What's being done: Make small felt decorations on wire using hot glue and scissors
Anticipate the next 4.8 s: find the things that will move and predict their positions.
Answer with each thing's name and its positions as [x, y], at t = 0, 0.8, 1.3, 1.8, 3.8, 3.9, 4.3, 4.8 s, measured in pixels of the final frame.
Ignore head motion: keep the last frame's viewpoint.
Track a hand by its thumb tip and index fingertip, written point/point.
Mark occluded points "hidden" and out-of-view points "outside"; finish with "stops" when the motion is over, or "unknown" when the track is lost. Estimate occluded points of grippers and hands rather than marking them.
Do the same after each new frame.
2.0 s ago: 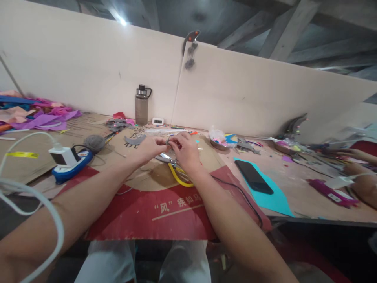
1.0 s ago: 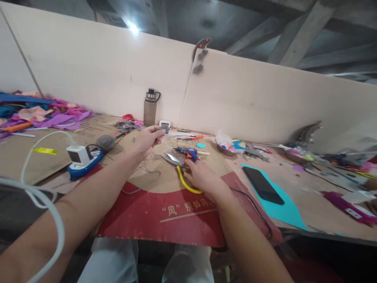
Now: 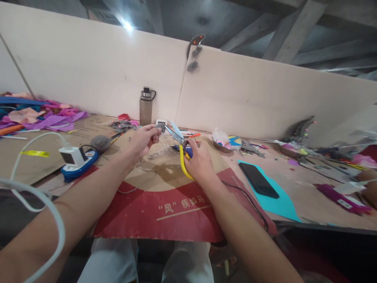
scissors with yellow and red handles: [181, 145] [179, 145] [179, 146] [178, 149] [181, 148] [182, 146] [185, 143] [193, 135]
small gray felt piece: [161, 127] [162, 129] [162, 128] [159, 125] [158, 124] [158, 124] [160, 127] [174, 142]
left hand: [163, 130]/[160, 131] [163, 133]/[161, 132] [162, 132]/[161, 131] [159, 130]/[158, 128] [159, 129]/[157, 129] [158, 128]/[157, 128] [161, 129]/[160, 127] [176, 145]/[174, 143]
right hand: [185, 154]/[185, 141] [184, 154]/[184, 141] [180, 154]/[180, 145] [176, 157]/[174, 155] [177, 157]/[176, 155] [178, 156]/[177, 153] [178, 152]/[180, 146] [179, 144]/[188, 135]

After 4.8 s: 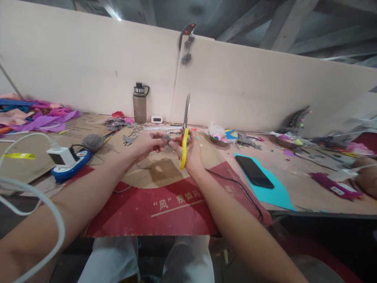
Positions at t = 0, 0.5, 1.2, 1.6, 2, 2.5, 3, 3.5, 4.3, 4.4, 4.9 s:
scissors with yellow and red handles: [185, 130] [188, 134] [185, 135] [172, 147] [172, 147] [171, 147] [178, 143] [180, 140] [188, 137] [190, 138] [192, 138]
small gray felt piece: [167, 138] [170, 143] [157, 126] [151, 119] [152, 119] [153, 121] [152, 124] [155, 126] [169, 144] [172, 142] [169, 138]
left hand: [169, 141]/[168, 139] [171, 143]/[170, 142] [159, 130]/[157, 125] [147, 123]/[148, 121] [149, 124]/[150, 122] [149, 124]/[151, 123] [153, 125]/[151, 122] [155, 126]/[155, 121] [166, 133]/[169, 134] [165, 131]/[169, 138] [171, 140]/[168, 144]
right hand: [171, 140]/[182, 130] [174, 140]/[183, 133] [177, 140]/[179, 137] [167, 152]/[168, 156] [167, 152]/[168, 157] [166, 151]/[169, 158] [172, 147]/[174, 152] [172, 145]/[174, 144] [174, 143]/[181, 136] [177, 142]/[184, 136] [178, 141]/[186, 135]

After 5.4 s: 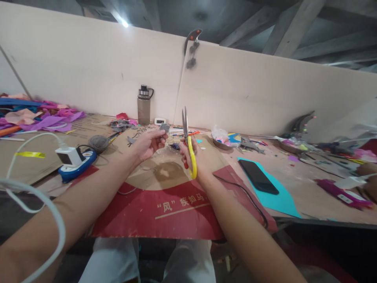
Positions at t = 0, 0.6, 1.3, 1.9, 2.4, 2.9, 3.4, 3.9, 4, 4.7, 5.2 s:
scissors with yellow and red handles: [188, 140] [176, 148] [175, 148] [176, 148] [175, 148] [176, 149] [177, 148] [181, 145] [180, 145] [178, 148] [177, 147]
small gray felt piece: [165, 128] [156, 121] [156, 121] [157, 124] [155, 124] [155, 124] [157, 124] [157, 123] [157, 123] [161, 126] [162, 127]
left hand: [165, 132]/[164, 133] [157, 125]/[156, 126] [158, 125]/[158, 126] [157, 125]/[155, 128] [155, 125]/[148, 128] [156, 126]/[150, 128] [157, 125]/[153, 128] [156, 126]/[156, 126] [156, 125]/[155, 126] [162, 129]/[160, 125] [163, 130]/[161, 127]
right hand: [179, 142]/[182, 140] [170, 155]/[171, 155] [169, 156]/[170, 156] [173, 154]/[174, 154] [174, 155]/[175, 151] [178, 157]/[176, 151] [180, 156]/[177, 150] [177, 152]/[177, 149] [177, 151]/[177, 147] [172, 154]/[176, 157] [171, 154]/[174, 157]

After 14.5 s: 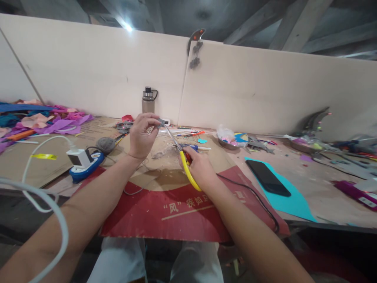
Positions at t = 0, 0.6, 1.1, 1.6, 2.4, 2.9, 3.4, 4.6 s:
scissors with yellow and red handles: [181, 151] [182, 150] [181, 151] [182, 151] [181, 150] [182, 150] [188, 145] [180, 135]
right hand: [184, 159]/[180, 155] [183, 158]/[182, 155] [181, 158]/[181, 155] [183, 158]/[182, 154] [184, 159]/[181, 154] [183, 158]/[181, 155] [184, 153]/[184, 147] [177, 142]/[178, 133]

